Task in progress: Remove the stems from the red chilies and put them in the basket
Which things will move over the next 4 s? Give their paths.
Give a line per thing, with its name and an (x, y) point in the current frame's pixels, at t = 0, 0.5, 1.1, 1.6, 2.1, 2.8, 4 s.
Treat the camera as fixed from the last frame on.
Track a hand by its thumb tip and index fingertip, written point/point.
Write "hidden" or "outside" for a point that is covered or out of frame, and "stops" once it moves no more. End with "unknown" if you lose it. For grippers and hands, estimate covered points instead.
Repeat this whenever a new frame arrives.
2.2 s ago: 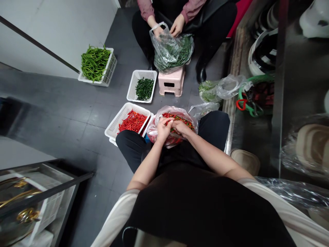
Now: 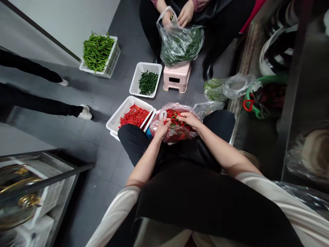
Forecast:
handful of red chilies: (166, 122) (169, 115) (170, 119) (169, 111) (141, 106) hidden hidden
left hand: (173, 120)/(171, 120) (176, 114)/(174, 116) (177, 117)/(174, 119) (176, 106)/(173, 113) (147, 103)/(147, 107) (168, 133)/(166, 135) (175, 123)/(176, 127)

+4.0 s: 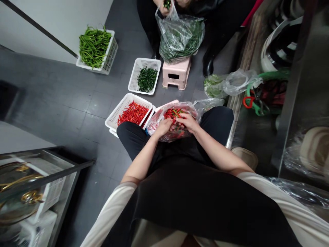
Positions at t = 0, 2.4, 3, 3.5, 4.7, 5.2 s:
handful of red chilies: hidden (168, 123) (168, 115) hidden (168, 118) (166, 118)
left hand: (173, 120)/(175, 125) (175, 121)/(170, 124) (171, 114)/(172, 117) unknown
right hand: (175, 119)/(178, 121) (176, 119)/(180, 121) (171, 124)/(176, 125) (171, 124)/(174, 125) (174, 114)/(177, 116) (176, 114)/(182, 118)

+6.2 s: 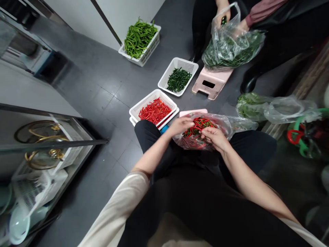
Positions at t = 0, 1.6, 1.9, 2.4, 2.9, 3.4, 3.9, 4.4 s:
plastic bag of red chilies: (202, 131) (199, 126) (199, 126) (202, 131) (204, 130) (209, 134) stops
handful of red chilies: hidden hidden hidden hidden hidden hidden (199, 127) (200, 135)
left hand: (191, 123)/(190, 121) (156, 97)/(156, 99) (179, 95)/(178, 96) (188, 133)/(181, 133) (189, 129)/(188, 128) (207, 138)/(207, 126) (207, 130)/(205, 126) (209, 138)/(203, 141)
right hand: (201, 131)/(203, 135) (207, 132)/(205, 131) (209, 134)/(208, 133) (198, 126)/(196, 128) (194, 123)/(191, 126) (208, 131)/(208, 130) (214, 128)/(212, 125) (210, 132)/(212, 137)

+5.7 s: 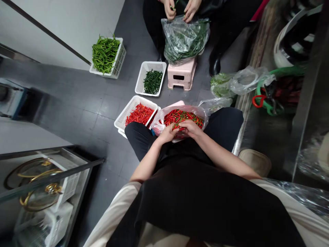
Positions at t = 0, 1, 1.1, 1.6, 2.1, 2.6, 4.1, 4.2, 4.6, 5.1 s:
handful of red chilies: (175, 128) (174, 128) (175, 128) (175, 126) (175, 125) (175, 124) (125, 116) hidden hidden hidden
left hand: (179, 129)/(178, 129) (178, 130)/(177, 129) (178, 130)/(178, 129) (180, 127)/(178, 128) (180, 128)/(181, 117) (182, 129)/(182, 118) (130, 117)/(127, 114) (129, 114)/(127, 112) (181, 128)/(180, 114) (183, 123)/(181, 122)
right hand: (177, 125)/(180, 127) (176, 124)/(177, 126) (176, 125)/(179, 126) (181, 122)/(181, 123) (179, 122)/(182, 124) (177, 123)/(180, 126) (165, 125)/(166, 122) (165, 125)/(164, 124) (181, 120)/(181, 119) (179, 119)/(180, 116)

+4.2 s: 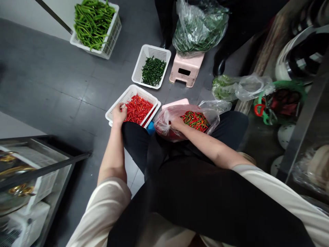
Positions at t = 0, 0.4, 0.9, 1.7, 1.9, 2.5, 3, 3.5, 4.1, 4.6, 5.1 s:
handful of red chilies: hidden hidden (187, 123) (184, 125) (185, 125) (182, 126) (179, 126) (185, 129) (181, 126) (181, 130) (182, 130)
handful of red chilies: hidden hidden hidden (194, 125) (201, 122) (199, 125) (206, 119) (203, 121) (203, 126) (200, 118) (194, 127)
left hand: (128, 108)/(126, 105) (196, 133)/(195, 117) (196, 127)/(192, 125) (194, 129)/(190, 129) (194, 130)/(190, 130) (190, 130)/(188, 134) (189, 128)/(185, 128) (196, 130)/(191, 132) (190, 129)/(189, 126) (189, 126)/(182, 131) (190, 127)/(186, 130)
right hand: (168, 124)/(167, 122) (190, 121)/(190, 120) (192, 122)/(192, 118) (193, 122)/(194, 122) (193, 124)/(193, 124) (191, 121)/(196, 127) (196, 117)/(197, 120) (192, 117)/(195, 123) (194, 121)/(195, 122) (190, 118)/(195, 119) (186, 117)/(191, 122)

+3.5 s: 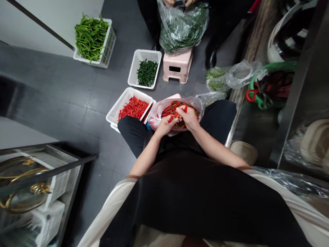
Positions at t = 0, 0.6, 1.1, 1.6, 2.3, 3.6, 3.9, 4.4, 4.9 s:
handful of red chilies: (185, 110) (187, 115) (184, 108) (181, 118) (194, 118) (186, 120) (184, 111) (186, 110) (186, 122)
left hand: (179, 119)/(177, 122) (176, 119)/(176, 117) (174, 116)/(170, 122) (174, 116)/(172, 120) (176, 115)/(172, 110) (173, 116)/(172, 113) (174, 115)/(173, 113) (174, 114)/(173, 115) (170, 110)/(170, 113)
right hand: (174, 107)/(179, 113) (178, 111)/(180, 111) (174, 108)/(180, 109) (172, 109)/(178, 113) (189, 112)/(191, 111) (175, 115)/(178, 115) (177, 112)/(183, 113) (175, 109)/(179, 112) (178, 112)/(179, 112)

